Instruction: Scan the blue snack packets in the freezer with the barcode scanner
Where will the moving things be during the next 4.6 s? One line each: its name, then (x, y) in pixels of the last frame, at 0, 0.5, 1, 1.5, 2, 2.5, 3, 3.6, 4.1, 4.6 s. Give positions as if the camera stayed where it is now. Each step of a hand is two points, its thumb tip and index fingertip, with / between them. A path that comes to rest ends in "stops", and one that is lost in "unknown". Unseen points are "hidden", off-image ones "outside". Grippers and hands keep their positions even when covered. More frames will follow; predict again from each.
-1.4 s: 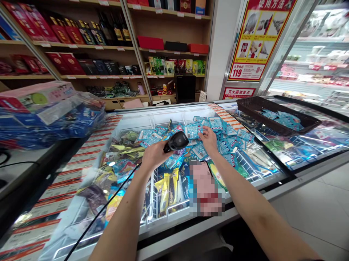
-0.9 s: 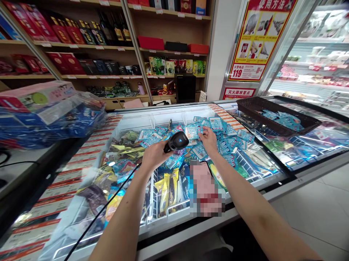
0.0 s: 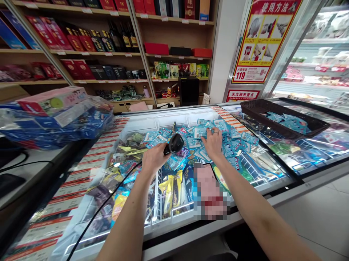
black corded barcode scanner: (174, 144) (160, 140) (142, 140) (133, 140) (154, 140) (169, 140) (176, 142) (176, 141) (167, 139) (159, 139)
blue snack packet: hidden hidden (162, 135) (158, 139) (179, 133) (191, 135) (191, 134) (191, 135) (202, 131) (204, 130)
left hand: (170, 152)/(168, 149) (160, 149)/(155, 147) (143, 148)/(139, 148) (135, 147)/(129, 147) (155, 148)/(151, 148) (170, 150)/(165, 148) (176, 151)/(171, 147) (176, 150)/(171, 149) (167, 148)/(162, 147) (160, 147)/(155, 146)
right hand: (203, 136)/(207, 129) (195, 138)/(194, 138) (174, 141)/(174, 141) (155, 144)/(166, 140) (184, 133)/(187, 130) (197, 136)/(197, 133) (195, 138)/(197, 137) (195, 138)/(197, 137) (209, 131)/(208, 128) (207, 134)/(203, 131)

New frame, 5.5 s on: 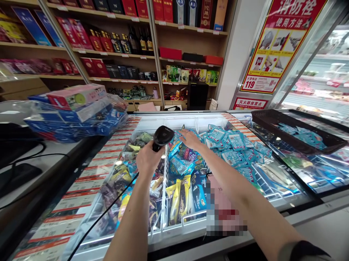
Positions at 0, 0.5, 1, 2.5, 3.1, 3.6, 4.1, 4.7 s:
black corded barcode scanner: (162, 137) (158, 138) (156, 138) (183, 144) (186, 146) (184, 145) (181, 147) (163, 142)
blue snack packet: (177, 136) (177, 136) (179, 137) (205, 135) (207, 134) (206, 133) hidden hidden
left hand: (165, 146)/(158, 146) (162, 146)/(155, 147) (160, 146)/(154, 147) (183, 153)/(177, 152) (186, 155)/(180, 153) (184, 154)/(179, 151) (178, 156)/(174, 152) (163, 150)/(158, 150)
right hand: (180, 138)/(178, 133) (181, 137)/(185, 140) (180, 140)/(188, 136) (211, 137)/(212, 134) stops

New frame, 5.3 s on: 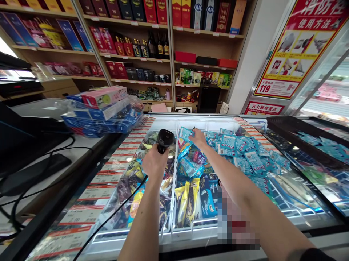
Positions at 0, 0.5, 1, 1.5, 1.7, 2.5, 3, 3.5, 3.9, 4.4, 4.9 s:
black corded barcode scanner: (165, 139) (196, 147) (199, 148) (198, 147) (199, 147) (199, 152) (203, 149) stops
blue snack packet: (186, 134) (221, 135) (218, 137) (218, 138) (218, 138) (225, 135) hidden hidden hidden hidden hidden
left hand: (168, 147)/(162, 149) (195, 156)/(190, 153) (197, 158)/(192, 154) (196, 157)/(191, 153) (197, 157)/(191, 153) (196, 160)/(194, 152) (203, 153)/(198, 133) (208, 147)/(220, 181) (221, 153)/(230, 192) (195, 170)/(189, 156) (194, 166)/(192, 156)
right hand: (189, 138)/(192, 133) (224, 135)/(226, 136) (223, 139)/(224, 138) (223, 139)/(224, 139) (223, 139)/(223, 138) (228, 134)/(230, 128) (234, 147)/(242, 126) (279, 142)/(262, 167) (273, 145)/(269, 177) (255, 180)/(258, 163) (237, 158)/(242, 145)

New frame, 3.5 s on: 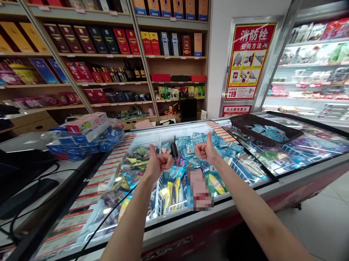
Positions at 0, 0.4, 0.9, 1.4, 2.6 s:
black corded barcode scanner: (174, 150) (174, 150) (174, 150) (174, 150) (212, 145)
left hand: (156, 146)/(169, 166) (169, 149)/(176, 171) (166, 169)/(161, 159) (166, 166)/(163, 159) (202, 147)/(197, 139)
right hand: (205, 135)/(200, 153) (205, 139)/(202, 158) (209, 166)/(213, 154) (200, 153)/(203, 143) (212, 145)/(209, 145)

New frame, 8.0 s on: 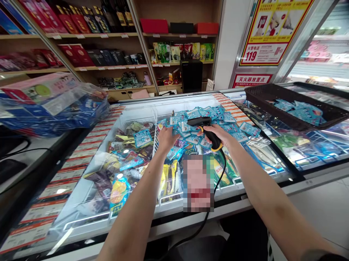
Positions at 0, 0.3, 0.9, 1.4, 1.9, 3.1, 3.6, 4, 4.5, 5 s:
blue snack packet: (174, 130) (167, 132) (165, 129) (165, 129) (163, 128) (138, 134) stops
blue snack packet: hidden hidden hidden hidden hidden (181, 127) (182, 127) (179, 133) (168, 129) (169, 129)
left hand: (179, 134)/(173, 128) (167, 132)/(165, 130) (163, 131)/(160, 130) (164, 131)/(160, 130) (163, 131)/(160, 129) (154, 134)/(151, 124) (190, 133)/(185, 122) (185, 135)/(179, 129) (167, 128)/(161, 130) (170, 130)/(163, 129)
right hand: (205, 128)/(200, 129) (204, 128)/(200, 130) (202, 131)/(198, 134) (201, 134)/(197, 135) (200, 134)/(197, 136) (205, 128)/(203, 131) (207, 126)/(204, 129) (205, 128)/(203, 130) (204, 130)/(202, 132) (201, 134)/(199, 135)

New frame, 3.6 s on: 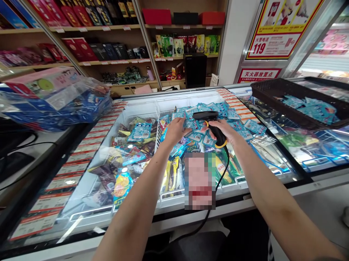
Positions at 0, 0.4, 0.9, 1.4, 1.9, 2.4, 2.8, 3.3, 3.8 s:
black corded barcode scanner: (210, 122) (208, 123) (207, 125) (204, 127) (203, 128) (203, 128) (205, 127) (205, 126) (207, 124)
blue snack packet: (184, 124) (180, 130) (169, 125) (170, 125) (170, 125) (170, 125) (148, 126) (142, 130) (141, 133)
left hand: (191, 129)/(187, 118) (186, 132)/(180, 126) (169, 125)/(162, 126) (171, 127)/(164, 125) (171, 127)/(164, 126) (171, 126)/(164, 125) (148, 126)/(142, 122) (160, 132)/(157, 128) (164, 129)/(164, 121)
right hand: (209, 123)/(206, 126) (208, 125)/(205, 128) (206, 127)/(204, 129) (203, 131)/(201, 133) (203, 131)/(200, 133) (203, 131)/(201, 133) (204, 129)/(202, 131) (204, 129)/(203, 130) (206, 127)/(205, 129)

